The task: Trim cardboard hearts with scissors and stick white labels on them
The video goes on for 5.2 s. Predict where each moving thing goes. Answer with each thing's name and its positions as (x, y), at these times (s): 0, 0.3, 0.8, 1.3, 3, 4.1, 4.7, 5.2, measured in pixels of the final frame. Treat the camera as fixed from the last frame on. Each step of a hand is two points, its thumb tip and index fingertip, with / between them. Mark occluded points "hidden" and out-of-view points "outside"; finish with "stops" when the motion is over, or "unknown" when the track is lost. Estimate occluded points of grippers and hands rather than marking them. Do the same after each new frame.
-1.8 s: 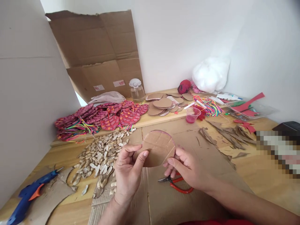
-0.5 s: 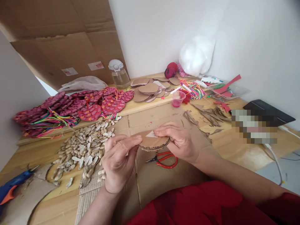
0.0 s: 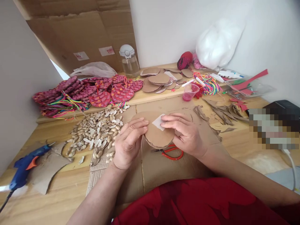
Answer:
stacked cardboard hearts with a white label: (154, 130) (164, 138) (159, 130) (158, 130) (165, 118) (163, 120) (163, 120) (161, 122)
left hand: (144, 131)/(149, 131) (150, 139)/(156, 138) (139, 125)/(137, 111) (148, 131)/(145, 117) (152, 131)/(148, 119) (151, 128)/(146, 118) (140, 122)/(146, 118) (152, 129)/(147, 118)
right hand: (174, 129)/(162, 126) (172, 117)/(164, 117) (165, 126)/(163, 120) (164, 131)/(164, 127) (172, 115)/(172, 112) (170, 118)/(168, 111) (170, 117)/(169, 113) (168, 121)/(167, 117)

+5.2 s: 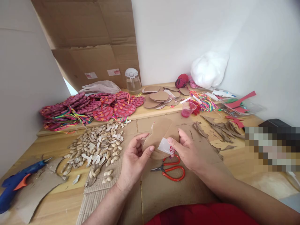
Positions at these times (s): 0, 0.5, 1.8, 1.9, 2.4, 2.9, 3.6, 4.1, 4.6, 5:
stacked cardboard hearts with a white label: (162, 138) (160, 140) (160, 142) (161, 142) (162, 143) (162, 143) (162, 138) (162, 140) (160, 144) (158, 150)
left hand: (153, 146)/(148, 134) (152, 147)/(148, 137) (150, 147)/(148, 138) (149, 147)/(147, 139) (147, 149)/(146, 142) (150, 148)/(147, 141) (151, 146)/(149, 132) (152, 146)/(149, 134) (151, 144)/(150, 143) (155, 151)/(154, 144)
right hand: (168, 138)/(167, 133) (166, 139)/(166, 136) (165, 141)/(165, 136) (165, 142)/(165, 135) (166, 144)/(165, 135) (166, 143)/(166, 135) (167, 138)/(168, 131) (167, 138)/(168, 133) (164, 148)/(166, 142) (163, 155)/(163, 147)

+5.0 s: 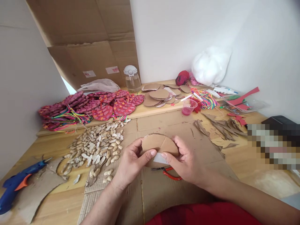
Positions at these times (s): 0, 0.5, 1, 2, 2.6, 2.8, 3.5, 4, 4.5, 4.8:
stacked cardboard hearts with a white label: (158, 149) (155, 150) (151, 147) (148, 143) (151, 145) (151, 145) (145, 141) (147, 143) stops
left hand: (155, 150)/(155, 143) (152, 146)/(152, 140) (148, 141)/(149, 138) (145, 139)/(143, 132) (148, 140)/(146, 134) (148, 141)/(146, 134) (143, 137)/(139, 130) (144, 138)/(141, 131) stops
right hand: (164, 154)/(164, 146) (162, 158)/(161, 143) (165, 155)/(161, 133) (163, 147)/(163, 142) (164, 147)/(167, 146) (164, 146)/(167, 147) (166, 142)/(164, 138) (164, 144)/(163, 140) stops

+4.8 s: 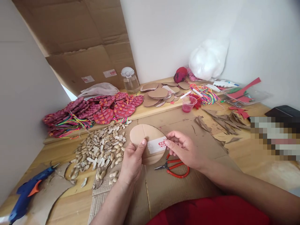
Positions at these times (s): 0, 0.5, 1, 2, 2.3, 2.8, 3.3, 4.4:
stacked cardboard hearts with a white label: (149, 143) (151, 144) (152, 141) (152, 147) (153, 145) (155, 145) (155, 146) (158, 145)
left hand: (145, 139)/(143, 132) (142, 138)/(146, 132) (135, 134)/(141, 131) (138, 134)/(145, 132) (148, 141)/(149, 134) (153, 145)/(152, 133) (153, 146)/(151, 133) (147, 143)/(148, 142)
right hand: (165, 141)/(165, 141) (164, 142)/(167, 140) (167, 139)/(168, 134) (173, 143)/(164, 144) (173, 142)/(163, 143) (166, 141)/(162, 128) (165, 142)/(162, 129) (166, 140)/(172, 144)

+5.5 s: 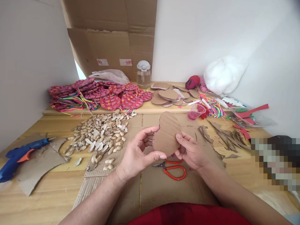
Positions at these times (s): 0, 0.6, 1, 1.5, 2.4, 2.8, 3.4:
stacked cardboard hearts with a white label: (167, 135) (167, 134) (167, 134) (167, 135) (169, 135) (169, 137) (164, 143)
left hand: (165, 156)/(158, 129) (164, 159)/(157, 129) (165, 159)/(157, 129) (165, 159)/(156, 130) (164, 160)/(157, 131) (156, 145)/(152, 129) (149, 138)/(148, 126)
right hand: (176, 136)/(175, 139) (176, 135)/(176, 140) (176, 135)/(176, 141) (175, 135)/(176, 141) (178, 135)/(174, 137) (178, 139)/(176, 140) (173, 149)/(179, 153)

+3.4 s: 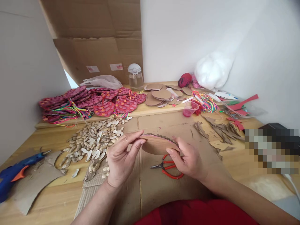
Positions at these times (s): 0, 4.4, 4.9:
stacked cardboard hearts with a white label: (158, 144) (139, 135) (139, 136)
left hand: (143, 141)/(141, 129) (140, 133)/(135, 125) (141, 134)/(136, 126)

